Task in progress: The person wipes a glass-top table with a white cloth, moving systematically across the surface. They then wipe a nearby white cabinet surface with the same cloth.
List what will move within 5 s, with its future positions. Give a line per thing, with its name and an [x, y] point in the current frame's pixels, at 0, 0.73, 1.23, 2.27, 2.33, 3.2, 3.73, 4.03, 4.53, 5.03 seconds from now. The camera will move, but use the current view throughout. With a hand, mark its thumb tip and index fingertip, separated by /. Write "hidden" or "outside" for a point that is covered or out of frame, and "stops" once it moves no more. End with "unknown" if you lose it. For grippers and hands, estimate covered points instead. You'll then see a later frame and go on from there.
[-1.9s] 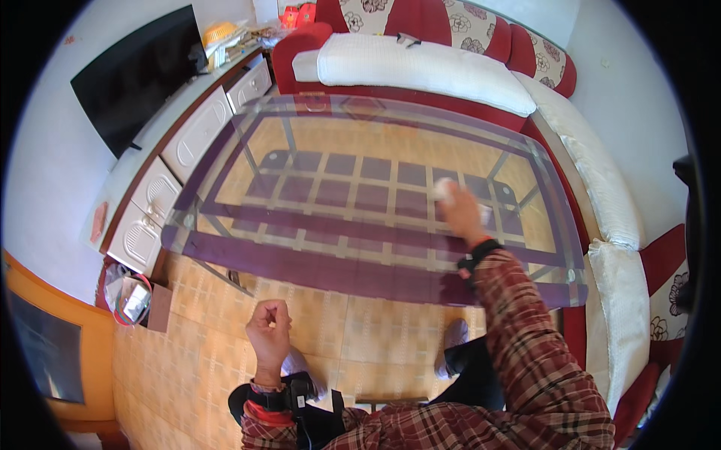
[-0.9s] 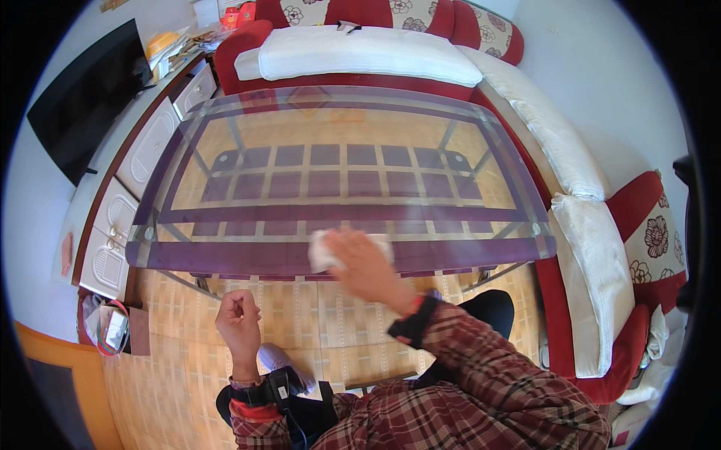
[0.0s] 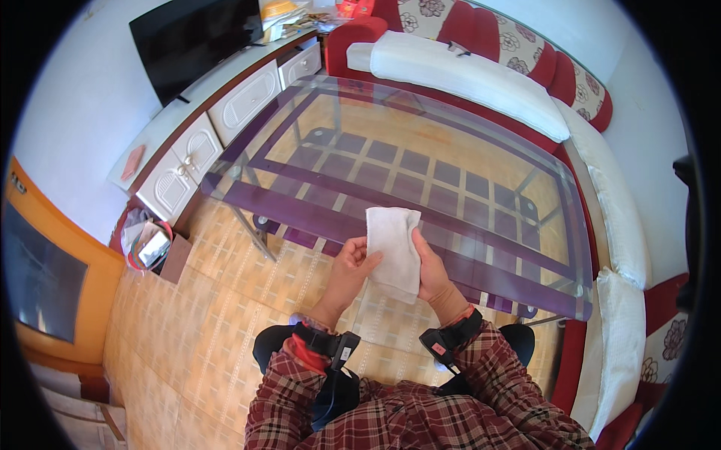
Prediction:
white cloth: [393, 250] [364, 262] [372, 223] [311, 197] [301, 194] [311, 179] [309, 169] [248, 156] [230, 181] [408, 226]
left hand: [379, 253]/[373, 240] [347, 257]/[350, 240] [331, 234]/[327, 223] [333, 217]/[328, 192] [311, 209]/[305, 186] [325, 195]/[316, 170] [316, 185]/[315, 160] [258, 162]/[249, 146] [245, 187]/[228, 172] [417, 250]/[419, 215]
right hand: [415, 228]/[384, 230] [382, 263]/[371, 254] [386, 246]/[381, 227] [423, 232]/[419, 226] [421, 235]/[417, 228] [421, 241]/[418, 235] [423, 243]/[420, 237] [425, 243]/[422, 239] [417, 240]/[415, 235] [455, 220]/[453, 213]

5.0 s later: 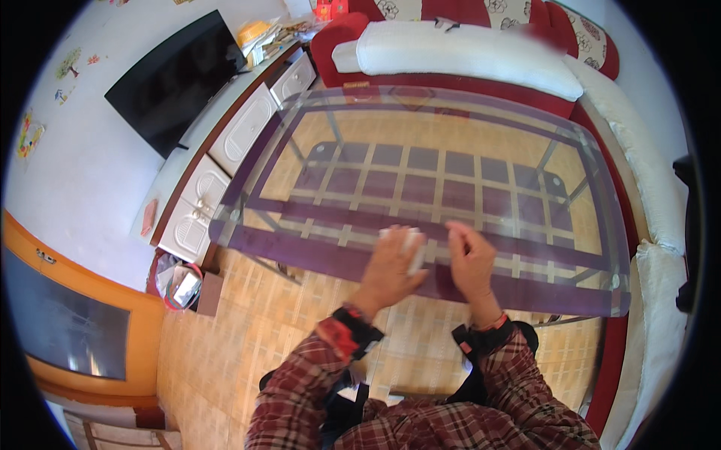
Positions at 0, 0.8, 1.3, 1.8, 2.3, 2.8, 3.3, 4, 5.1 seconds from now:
white cloth: [406, 246] [252, 224] [459, 263] [333, 252] [225, 231] [253, 233] [448, 246] [448, 251] [302, 193]
left hand: [420, 270]/[416, 232] [269, 229]/[256, 211] [472, 291]/[472, 259] [348, 270]/[341, 241] [236, 238]/[227, 224] [264, 243]/[247, 226] [472, 278]/[468, 242] [314, 277]/[315, 269] [299, 273]/[304, 269]
right hand: [452, 234]/[450, 226] [457, 238]/[454, 229] [479, 232]/[477, 222] [461, 234]/[459, 226] [434, 245]/[430, 237] [428, 256]/[427, 247] [461, 244]/[458, 231] [437, 266]/[445, 233] [300, 207]/[296, 188]

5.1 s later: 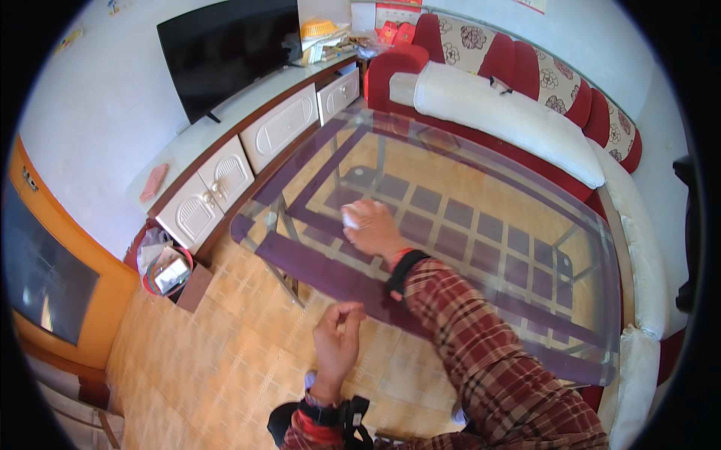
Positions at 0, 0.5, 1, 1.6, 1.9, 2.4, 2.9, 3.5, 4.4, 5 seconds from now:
white cloth: [354, 217] [539, 299] [496, 261] [374, 209] [533, 268] [587, 348] [489, 312] [517, 289] [425, 319] [541, 343]
left hand: [353, 310]/[357, 307] [350, 309]/[356, 305] [319, 317]/[329, 315] [326, 311]/[334, 309] [333, 312]/[339, 312] [339, 315]/[344, 315] [354, 320]/[358, 317] [344, 327]/[350, 323] [332, 320]/[336, 317] [332, 320]/[337, 317]
right hand: [348, 232]/[348, 209] [535, 311]/[540, 289] [488, 269]/[495, 250] [360, 224]/[360, 207] [527, 276]/[530, 261] [580, 347]/[590, 335] [492, 332]/[494, 308] [514, 299]/[519, 276] [427, 336]/[417, 308] [544, 357]/[549, 331]

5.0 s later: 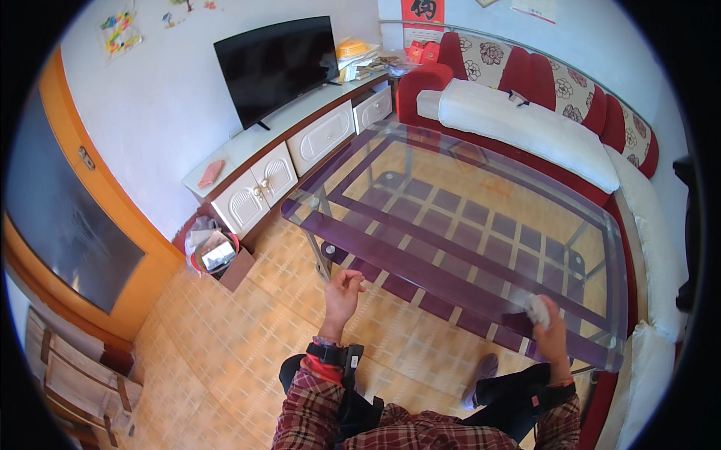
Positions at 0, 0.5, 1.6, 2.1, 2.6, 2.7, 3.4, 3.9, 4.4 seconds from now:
white cloth: [537, 310] [529, 275] [432, 261] [352, 237] [444, 290] [470, 301] [594, 360] [620, 352] [566, 322]
left hand: [357, 275]/[361, 274] [364, 290]/[368, 291] [362, 309]/[366, 307] [361, 305]/[364, 303] [373, 301]/[375, 301] [376, 300]/[378, 300] [378, 288]/[380, 290] [397, 286]/[397, 290] [461, 294]/[462, 292]
right hand: [542, 326]/[544, 299] [545, 274]/[533, 261] [428, 269]/[434, 246] [346, 252]/[349, 225] [444, 306]/[441, 276] [469, 317]/[468, 287] [592, 372]/[599, 352] [615, 354]/[622, 352] [565, 329]/[570, 316]

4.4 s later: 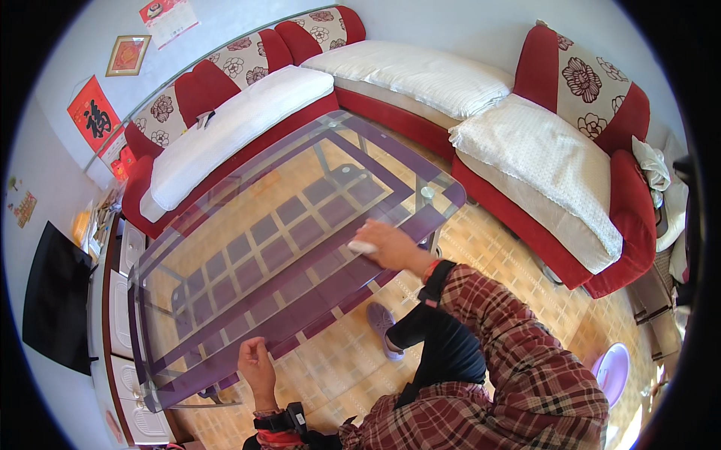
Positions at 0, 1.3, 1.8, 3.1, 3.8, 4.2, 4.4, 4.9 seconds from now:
white cloth: [364, 243] [316, 231] [404, 176] [346, 171] [260, 233] [392, 156] [344, 166] [216, 272]
left hand: [258, 344]/[258, 341] [266, 334]/[237, 317] [269, 332]/[237, 317] [271, 338]/[235, 320] unknown
right hand: [370, 247]/[360, 237] [314, 248]/[314, 227] [396, 185]/[393, 172] [343, 179]/[342, 166] [263, 243]/[258, 234] [387, 162]/[388, 151] [340, 172]/[340, 161] [218, 276]/[211, 268]

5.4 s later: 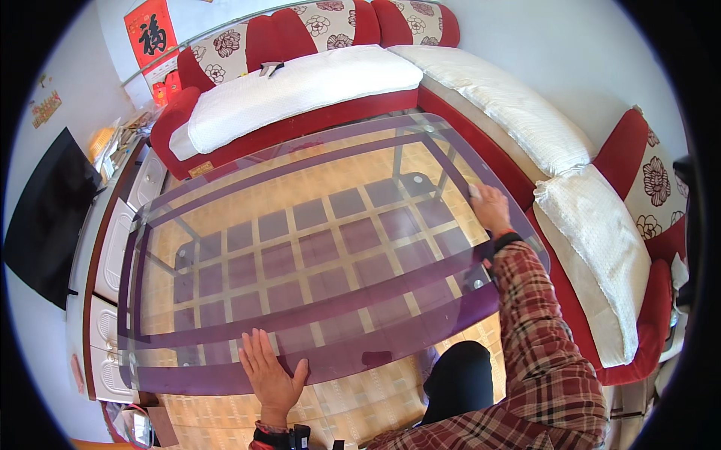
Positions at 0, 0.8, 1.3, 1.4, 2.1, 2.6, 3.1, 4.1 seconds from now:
white cloth: [477, 192] [280, 292] [509, 234] [495, 234] [428, 245] [461, 286] [459, 231] [302, 264]
right hand: [472, 199]/[475, 185] [291, 296]/[283, 281] [501, 241]/[505, 224] [483, 241]/[488, 224] [429, 259]/[426, 243] [467, 295]/[462, 273] [453, 243]/[453, 223] [309, 276]/[306, 264]

